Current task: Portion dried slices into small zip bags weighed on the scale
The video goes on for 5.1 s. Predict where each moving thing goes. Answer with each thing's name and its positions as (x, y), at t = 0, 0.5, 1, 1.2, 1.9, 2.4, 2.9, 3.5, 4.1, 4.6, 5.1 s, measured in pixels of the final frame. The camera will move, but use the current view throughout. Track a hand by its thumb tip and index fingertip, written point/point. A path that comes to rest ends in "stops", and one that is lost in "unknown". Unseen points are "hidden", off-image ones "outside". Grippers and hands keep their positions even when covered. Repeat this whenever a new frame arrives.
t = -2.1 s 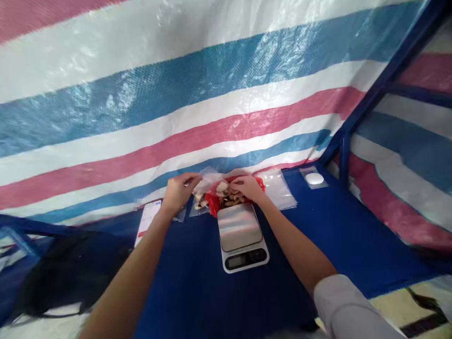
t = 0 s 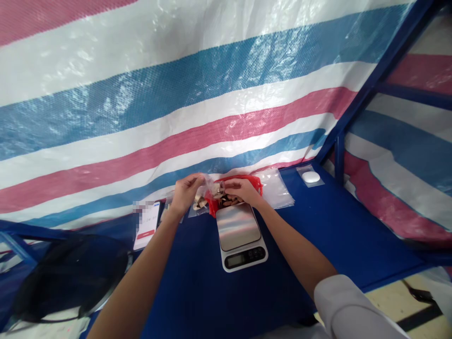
small clear zip bag: (214, 185) (213, 187) (213, 190) (213, 189) (209, 184) (210, 185) (212, 186) (211, 188) (208, 186) (208, 190) (210, 196)
left hand: (205, 177)/(207, 180) (205, 178)/(206, 181) (205, 179)/(207, 183) (205, 179)/(206, 183) (194, 178)/(195, 181) (198, 181)/(198, 183) (204, 181)/(203, 183) (200, 185)/(199, 185) (192, 184)/(192, 183) (190, 185)/(191, 184) (197, 196)/(195, 195)

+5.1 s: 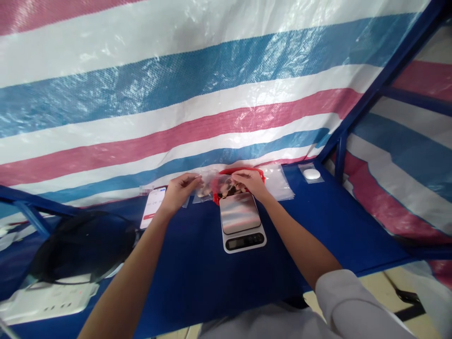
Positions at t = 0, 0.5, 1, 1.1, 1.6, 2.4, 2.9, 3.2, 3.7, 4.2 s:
small clear zip bag: (216, 182) (218, 190) (222, 193) (223, 195) (234, 207) (239, 214) (254, 201) (272, 197) (282, 181) (278, 180)
left hand: (205, 179)/(202, 180) (202, 186)/(203, 187) (208, 197)/(207, 196) (209, 199)/(208, 198) (216, 206)/(215, 203) (246, 199)/(242, 198) (254, 187)/(252, 187) (264, 185)/(261, 187) (272, 187)/(272, 182) (283, 203)/(282, 198)
right hand: (232, 176)/(231, 180) (233, 182)/(231, 183) (237, 185)/(236, 183) (239, 186)/(237, 186) (247, 193)/(249, 191) (250, 196)/(249, 192) (267, 188)/(263, 186) (279, 177)/(275, 180) (289, 163)/(286, 165) (276, 163)/(276, 165)

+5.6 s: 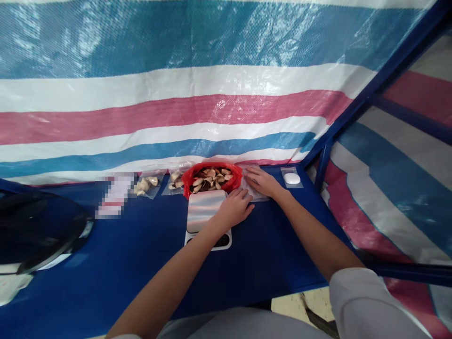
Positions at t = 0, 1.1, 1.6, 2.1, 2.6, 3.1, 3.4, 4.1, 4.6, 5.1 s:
small zip bag of dried slices: (174, 182) (174, 182) (174, 182) (174, 182) (174, 182) (174, 182) (177, 181) (164, 187) (189, 213) (197, 222)
left hand: (253, 206)/(253, 200) (187, 216)/(189, 202) (188, 215)/(188, 201) (187, 215)/(187, 202) (171, 200)/(175, 190) (181, 190)/(189, 180) (180, 186)/(186, 175) (170, 189)/(169, 180) (181, 224)/(184, 204) (185, 221)/(192, 209)
right hand: (249, 181)/(243, 176) (241, 210)/(237, 201) unknown

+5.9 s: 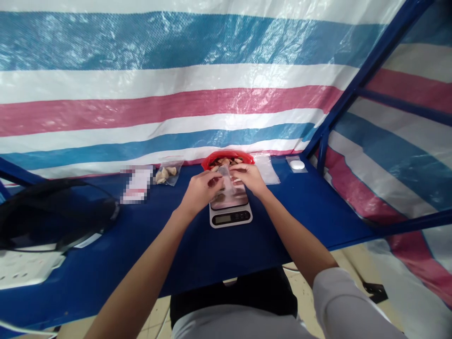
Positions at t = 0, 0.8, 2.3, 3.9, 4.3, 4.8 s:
small zip bag of dried slices: (223, 187) (216, 182) (213, 181) (215, 182) stops
left hand: (222, 180)/(223, 179) (225, 169)/(224, 174) (222, 167)/(218, 174) (218, 166)/(215, 175) (219, 169)/(213, 176) (207, 171)/(203, 172)
right hand: (229, 173)/(227, 169) (221, 165)/(218, 162) (217, 172)/(216, 174) unknown

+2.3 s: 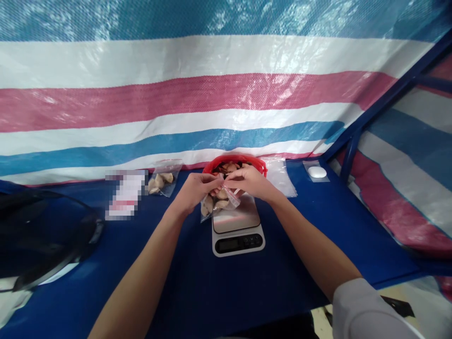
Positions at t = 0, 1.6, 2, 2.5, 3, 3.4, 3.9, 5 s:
small zip bag of dried slices: (218, 199) (221, 198) (224, 197) (221, 194) (220, 191) (219, 192) (222, 184) (229, 159)
left hand: (230, 180)/(224, 188) (224, 177)/(220, 188) (226, 181)/(218, 190) (211, 183)/(205, 185) (223, 197)/(223, 170) (225, 195)/(225, 169) (224, 197)/(224, 171) (222, 164)/(215, 153)

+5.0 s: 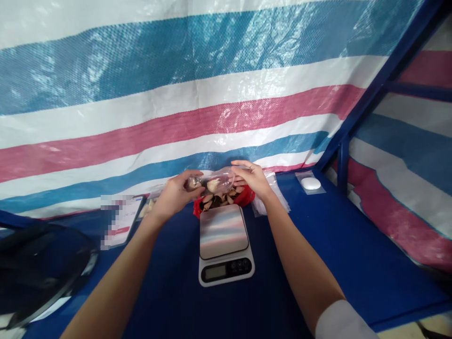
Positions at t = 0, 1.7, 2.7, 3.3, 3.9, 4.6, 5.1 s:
left hand: (205, 188)/(201, 176) (209, 168)/(206, 168) (201, 170)/(200, 172) (203, 171)/(202, 174) (198, 170)/(196, 171) (199, 172)/(197, 175) (200, 168)/(199, 169)
right hand: (230, 168)/(229, 165) (233, 179)/(229, 184) unknown

